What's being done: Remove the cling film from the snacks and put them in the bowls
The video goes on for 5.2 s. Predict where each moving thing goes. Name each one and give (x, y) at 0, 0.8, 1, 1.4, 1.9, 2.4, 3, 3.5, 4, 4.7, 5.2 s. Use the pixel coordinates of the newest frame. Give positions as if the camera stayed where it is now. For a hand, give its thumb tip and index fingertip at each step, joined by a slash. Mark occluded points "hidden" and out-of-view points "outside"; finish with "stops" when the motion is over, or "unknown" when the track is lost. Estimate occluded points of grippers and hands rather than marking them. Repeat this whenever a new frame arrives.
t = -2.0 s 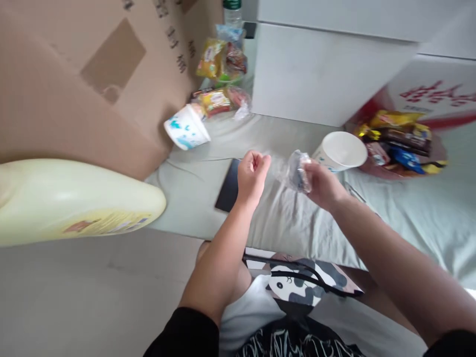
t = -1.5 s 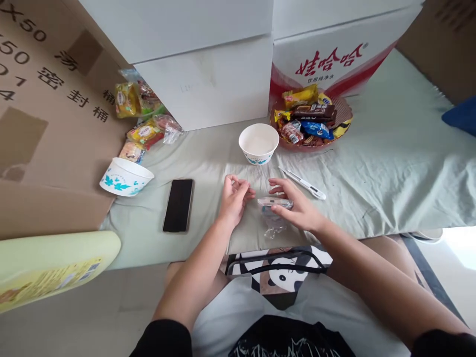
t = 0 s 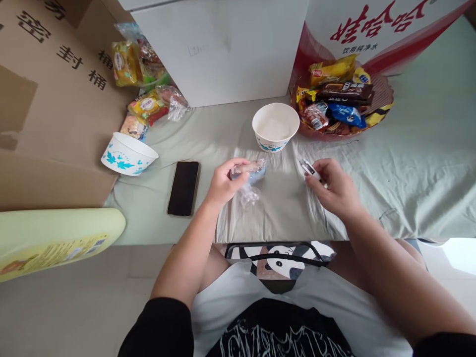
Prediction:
blue and white snack packet: (251, 174) (261, 168) (261, 173) (259, 171) (264, 179) (274, 187) (266, 181) (266, 181) (268, 178) (327, 163) (314, 90)
clear cling film sheet: (249, 179) (263, 167) (264, 172) (261, 170) (262, 177) (259, 179) (274, 178) (259, 198) (262, 205) (267, 199) (254, 172)
white utility knife: (313, 174) (298, 172) (292, 167) (280, 172) (315, 168) (330, 168) stops
left hand: (252, 173)/(250, 165) (267, 176)/(256, 159) (264, 176)/(261, 164) (266, 180)/(255, 157) (255, 173)/(248, 168) (249, 175)/(243, 175) (241, 177)/(240, 165) (258, 222)/(259, 220) (252, 178)/(249, 183) (246, 171)/(239, 177) (251, 171)/(242, 178)
right hand: (306, 178)/(307, 173) (291, 175)/(291, 165) (290, 179)/(288, 164) (286, 190)/(275, 173) (319, 180)/(312, 164) (280, 189)/(271, 182) (306, 182)/(304, 167) (334, 188)/(314, 183) (277, 200)/(271, 178) (318, 162)/(317, 153) (300, 87)/(316, 91)

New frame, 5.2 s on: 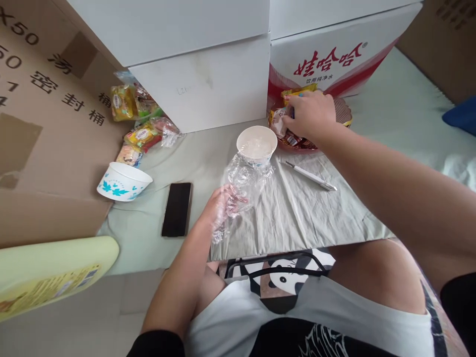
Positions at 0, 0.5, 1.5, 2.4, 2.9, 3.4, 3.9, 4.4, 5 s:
clear cling film sheet: (242, 188) (242, 191) (244, 197) (249, 195) (248, 196) (252, 203) (263, 229) (258, 201) (267, 220)
right hand: (275, 112)/(289, 114) (262, 207)/(244, 178) (297, 196)/(295, 199) (293, 181)/(295, 183) (287, 198)/(287, 179) (288, 210)/(282, 185) (271, 230)/(266, 216) (263, 198)/(264, 195) (289, 191)/(281, 205)

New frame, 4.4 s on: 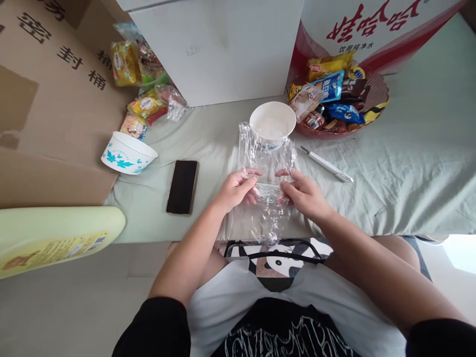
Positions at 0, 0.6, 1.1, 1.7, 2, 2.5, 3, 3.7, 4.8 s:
clear cling film sheet: (267, 185) (273, 203) (281, 181) (277, 171) (295, 176) (281, 147) (269, 120) stops
pink sausage snack pack: (172, 100) (172, 100) (172, 100) (172, 100) (172, 100) (172, 100) (172, 100) (158, 103) (270, 181)
clear cling film sheet: (176, 106) (176, 106) (176, 106) (176, 106) (176, 106) (176, 106) (176, 106) (163, 105) (269, 178)
left hand: (263, 180)/(263, 177) (263, 188)/(257, 188) (275, 187)/(270, 178) (264, 178)/(255, 167) (300, 184)/(294, 167) (279, 137)/(288, 133) (239, 174)/(226, 187) (172, 166)/(155, 179) (267, 186)/(272, 173)
right hand: (274, 182)/(274, 179) (304, 176)/(291, 191) (293, 186)/(296, 183) (295, 186)/(295, 173) (308, 189)/(306, 185) (325, 161)/(316, 164) (287, 184)/(290, 182) (165, 111)/(168, 106) (272, 192)/(271, 194)

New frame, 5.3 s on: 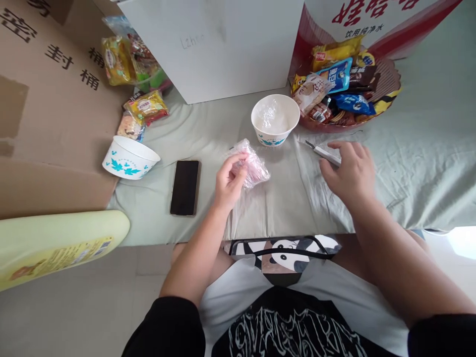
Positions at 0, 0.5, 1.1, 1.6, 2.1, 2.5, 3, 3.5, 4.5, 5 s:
white utility knife: (326, 155) (284, 177) (316, 156) (329, 161) stops
pink sausage snack pack: (250, 167) (255, 165) (252, 165) (270, 186) (278, 179) (278, 178) (272, 181) (304, 183) (380, 61) (383, 64)
clear cling film sheet: (249, 165) (256, 163) (255, 165) (272, 186) (268, 181) (266, 183) (263, 185) (229, 169) (206, 142) (210, 145)
left hand: (248, 167)/(248, 158) (261, 173)/(244, 152) (250, 166)/(233, 152) (264, 188)/(262, 177) (229, 167)/(228, 168) (250, 176)/(244, 186) (248, 169)/(247, 190) (161, 155)/(169, 159) (206, 151)/(208, 176) (209, 153)/(211, 181)
right hand: (320, 160)/(320, 153) (290, 179)/(282, 181) (304, 172)/(300, 157) (290, 182)/(283, 180) (329, 161)/(320, 154) (283, 200)/(269, 196) (285, 184)/(280, 173) (320, 175)/(293, 166) (362, 86)/(396, 56) unknown

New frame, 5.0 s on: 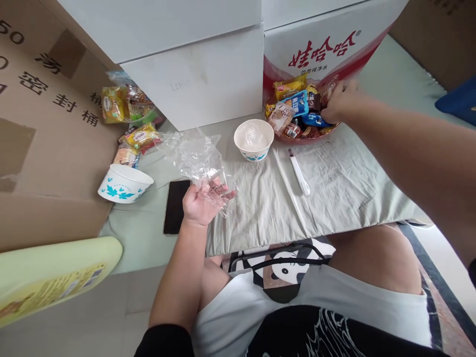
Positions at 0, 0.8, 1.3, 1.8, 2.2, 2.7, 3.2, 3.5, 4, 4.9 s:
clear cling film sheet: (199, 167) (245, 191) (243, 185) (243, 189) (242, 190) (244, 199) (255, 190) (255, 191) (254, 202) (259, 196)
left hand: (199, 173)/(202, 198) (210, 179)/(208, 189) (211, 178)/(211, 190) (205, 183)/(205, 199) (207, 202)/(199, 184) (206, 200)/(211, 208) (213, 204)/(220, 209) (218, 201)/(223, 210) (226, 200)/(216, 185) (245, 192)/(247, 191)

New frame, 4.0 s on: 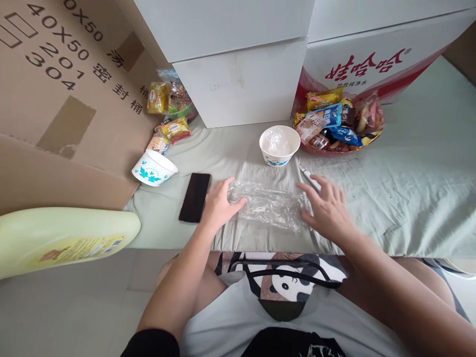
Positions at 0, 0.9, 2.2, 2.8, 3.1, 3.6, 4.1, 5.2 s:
clear cling film sheet: (269, 205) (276, 200) (272, 195) (276, 197) (294, 195) (287, 167) (280, 144) (280, 144)
red and yellow film-wrapped snack: (175, 130) (175, 130) (175, 130) (175, 130) (175, 130) (175, 130) (175, 130) (264, 185)
left hand: (241, 199)/(234, 183) (263, 193)/(264, 192) (270, 195)/(268, 188) (261, 193)/(259, 189) (294, 199)/(290, 186) (282, 154)/(288, 155) (252, 194)/(236, 205) (235, 174)/(232, 179)
right hand: (306, 209)/(297, 186) (286, 201)/(281, 198) (283, 197)/(289, 181) (289, 197)/(291, 193) (299, 201)/(295, 199) (325, 174)/(318, 174) (288, 195)/(290, 195) (261, 187)/(260, 174)

